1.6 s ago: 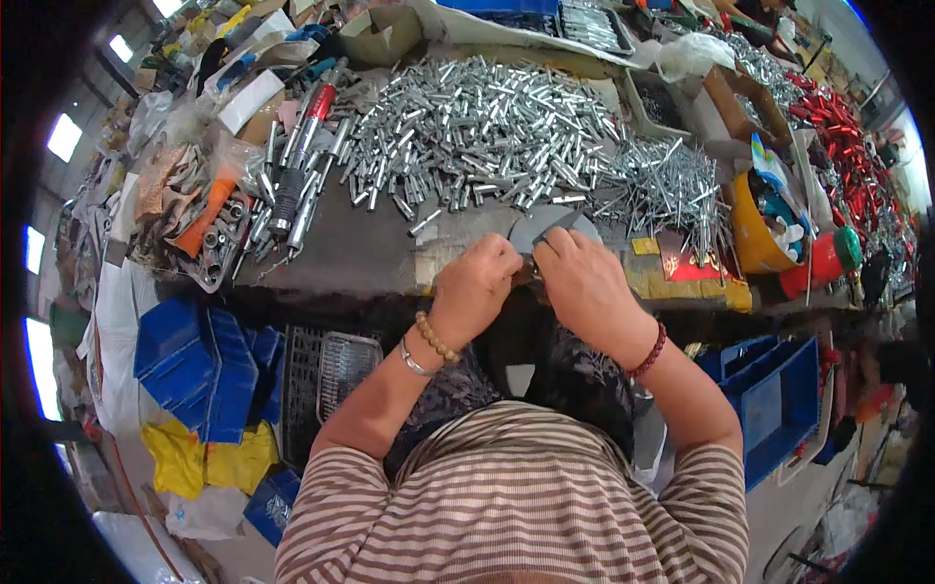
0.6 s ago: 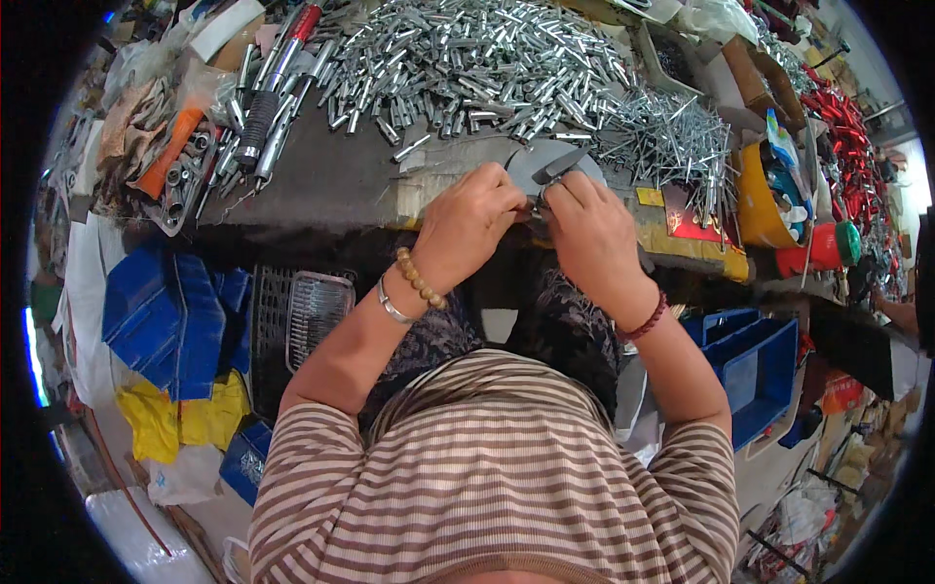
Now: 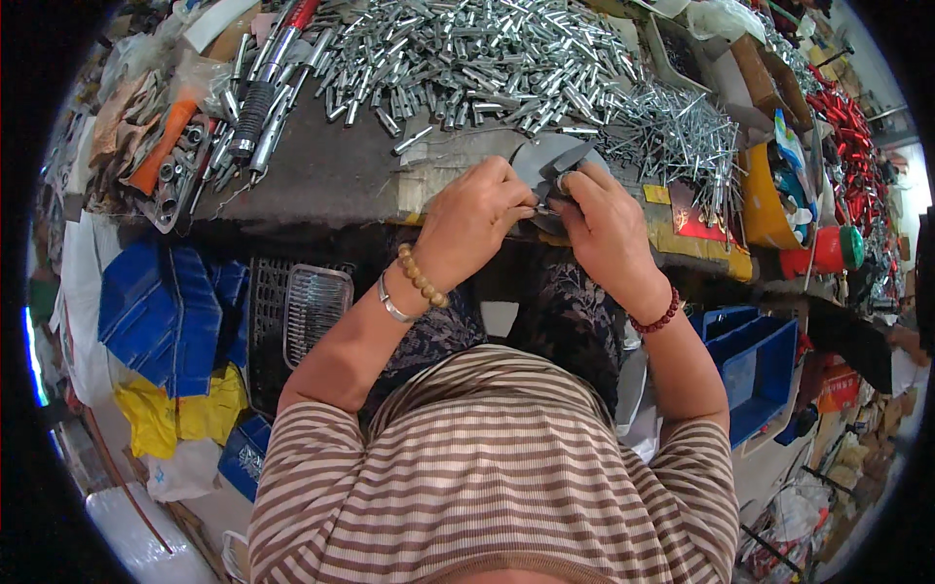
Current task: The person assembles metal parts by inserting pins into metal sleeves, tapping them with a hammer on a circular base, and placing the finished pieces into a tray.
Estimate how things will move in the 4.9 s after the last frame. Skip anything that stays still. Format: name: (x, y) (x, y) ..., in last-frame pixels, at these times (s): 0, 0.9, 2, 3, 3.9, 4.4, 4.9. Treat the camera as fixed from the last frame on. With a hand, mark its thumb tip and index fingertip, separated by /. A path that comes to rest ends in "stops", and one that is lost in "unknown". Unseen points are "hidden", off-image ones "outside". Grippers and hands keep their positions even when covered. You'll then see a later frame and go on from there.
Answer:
dark hammer: (567, 164) (603, 188) (586, 198) stops
metal sleeve with pin: (541, 209) (555, 215) (550, 218) (363, 275) hidden hidden hidden
left hand: (521, 211)/(522, 202) (518, 209)/(521, 199) (517, 211)/(523, 200) (360, 272)/(339, 255) (299, 330)/(292, 336) (484, 209)/(484, 159) (490, 197)/(490, 155)
right hand: (565, 205)/(567, 193) (621, 236)/(627, 213) (590, 246)/(594, 231) (522, 310)/(517, 295) (520, 315)/(518, 304) (597, 181)/(613, 161) (594, 227)/(617, 208)

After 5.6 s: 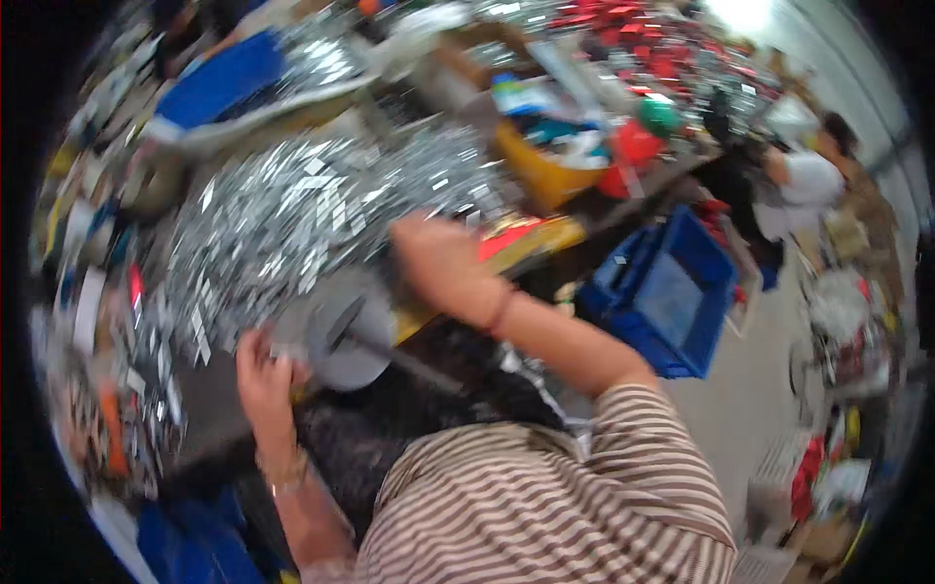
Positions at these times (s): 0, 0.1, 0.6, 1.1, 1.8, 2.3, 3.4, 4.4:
silver metal sleeve: (303, 359) (312, 360) (334, 356) (324, 372) (341, 361) (347, 365) (334, 371) hidden
left hand: (279, 353)/(262, 326) (305, 366)/(299, 345) (321, 363)/(320, 356) (314, 380)/(310, 375) (338, 372)/(332, 360) (340, 375)/(335, 363) (327, 381)/(320, 381) (320, 378)/(317, 378)
right hand: (415, 244)/(410, 242) (399, 252)/(392, 240) (419, 258)/(415, 245) (359, 377)/(357, 367) (395, 350)/(390, 348) (396, 346)/(386, 346) (351, 301)/(355, 294) (345, 366)/(341, 355)

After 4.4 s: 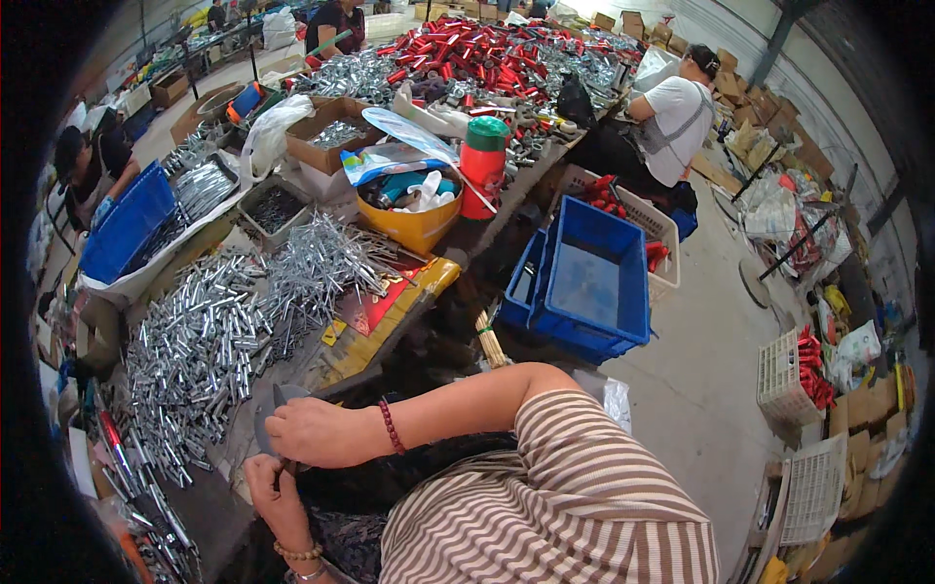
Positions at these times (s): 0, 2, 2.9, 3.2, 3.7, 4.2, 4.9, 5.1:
dark hammer: (279, 397) (286, 427) (283, 431) (283, 439) (311, 422) (284, 433) (305, 397) (305, 397)
thin metal pin: hidden hidden hidden hidden (323, 433) (311, 444) (320, 451) (325, 460)
left hand: (285, 473)/(282, 473) (293, 469)/(287, 469) (295, 469)/(286, 472) (295, 472)/(286, 475) (301, 460)/(294, 457) (296, 467)/(290, 465) (297, 471)/(291, 467) (294, 473)/(280, 462)
right hand: (300, 455)/(293, 446) (324, 436)/(305, 419) (324, 442)/(307, 426) (324, 447)/(305, 431) (347, 424)/(329, 410) (318, 432)/(308, 423) (342, 444)/(332, 431) (346, 458)/(344, 448)

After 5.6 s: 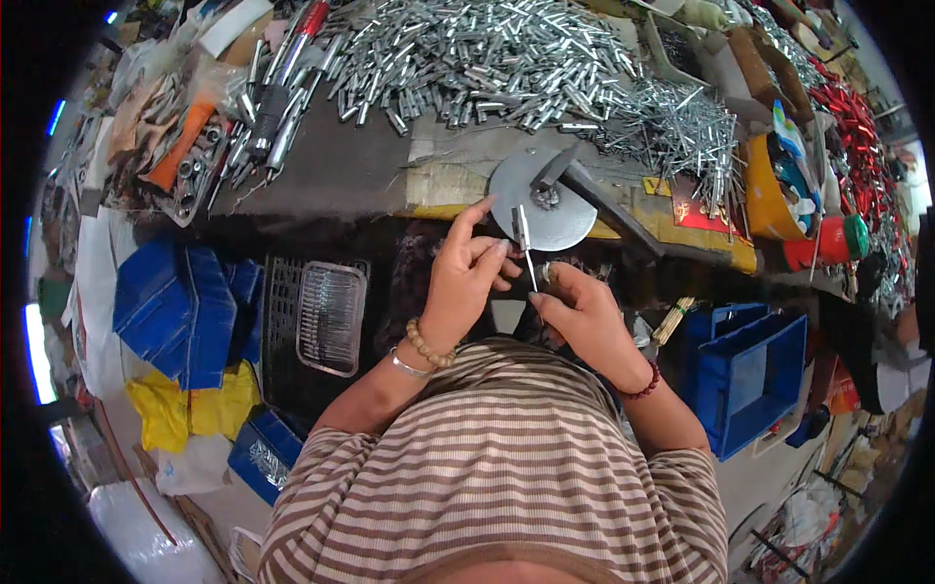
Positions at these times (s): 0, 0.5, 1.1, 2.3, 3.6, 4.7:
silver metal sleeve: (522, 226) (441, 232) hidden hidden hidden hidden
thin metal pin: (530, 270) (459, 293) hidden hidden hidden hidden
silver metal sleeve: hidden hidden hidden hidden (450, 146) (481, 214)
left hand: (502, 244)/(493, 201) (453, 259)/(425, 222) (327, 343)/(322, 338) (445, 116)/(435, 105) (450, 153)/(457, 126) (472, 215)/(468, 208)
right hand: (535, 298)/(537, 295) (509, 307)/(501, 290) (504, 306)/(498, 299) (528, 308)/(525, 302) (626, 164)/(629, 157) (523, 228)/(523, 218)

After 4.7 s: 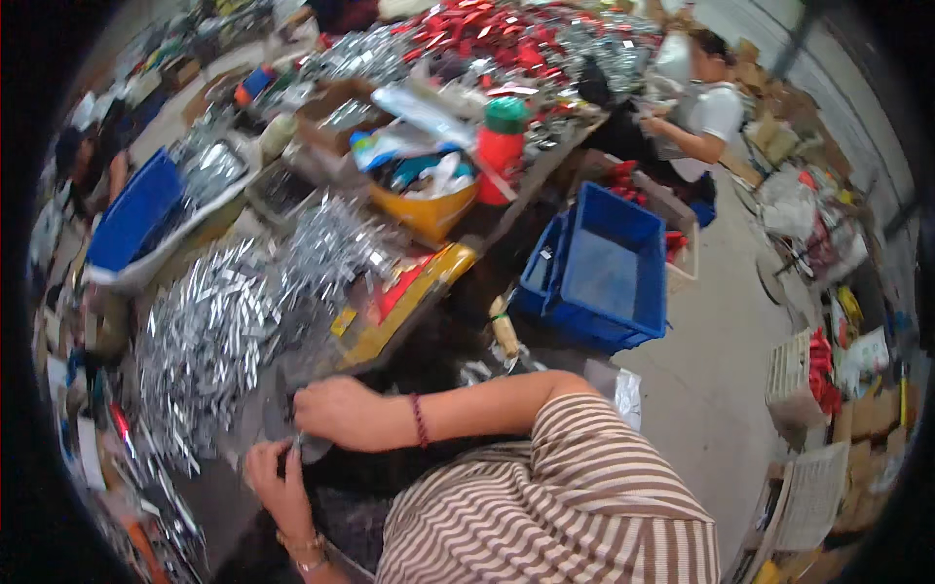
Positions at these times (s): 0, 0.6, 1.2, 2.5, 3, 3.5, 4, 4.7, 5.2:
dark hammer: (283, 397) (283, 397) (283, 397) (283, 397) (283, 397) (283, 397) (283, 397) (296, 387) (313, 392)
silver metal sleeve: (297, 444) (307, 427) (314, 428) (304, 437) (306, 434) (309, 430) stops
left hand: (293, 451)/(287, 449) (305, 438)/(297, 430) (309, 440)/(304, 432) (306, 450)/(302, 444) (301, 447)/(295, 441) (306, 453)/(300, 448) (305, 437)/(299, 430) stops
right hand: (321, 428)/(314, 423) (339, 407)/(332, 403) (335, 412)/(328, 410) (318, 432)/(299, 426) (316, 433)/(299, 427) (318, 438)/(301, 432) (317, 416)/(297, 399) (323, 389)/(306, 375) (346, 403)/(333, 393)

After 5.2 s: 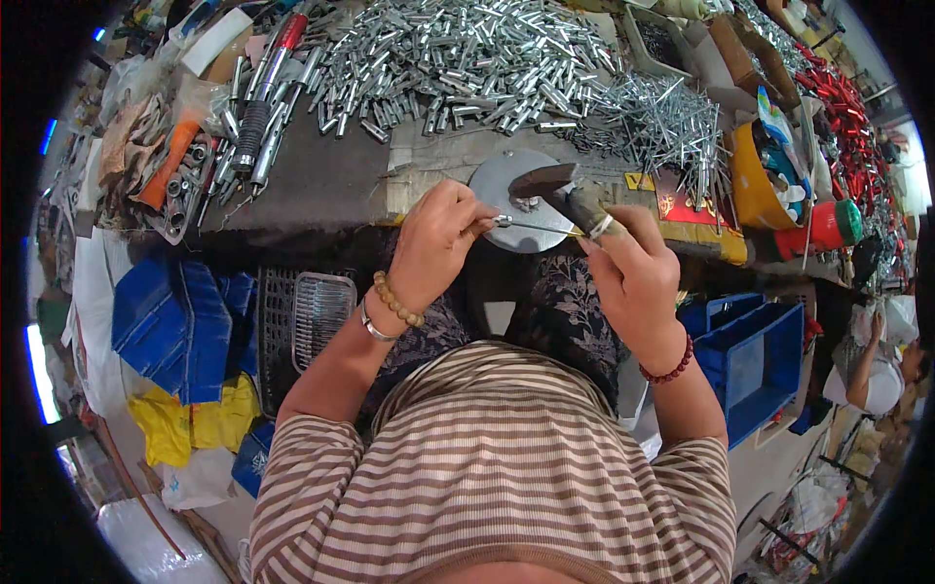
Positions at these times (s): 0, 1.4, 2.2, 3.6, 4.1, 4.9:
dark hammer: (579, 206) (560, 187) stops
thin metal pin: (544, 228) (504, 278) hidden hidden hidden hidden
silver metal sleeve: hidden hidden hidden (369, 131) (407, 155) (483, 205)
left hand: (483, 225)/(488, 211) (483, 249)/(472, 207) (337, 362)/(321, 361) (368, 144)/(360, 120) (345, 145)/(341, 132) (466, 209)/(461, 203)
right hand: (583, 243)/(587, 225) (508, 301)/(511, 299) (493, 306)/(485, 287) (568, 273)/(578, 263) (604, 183)/(606, 177) (508, 218)/(509, 208)

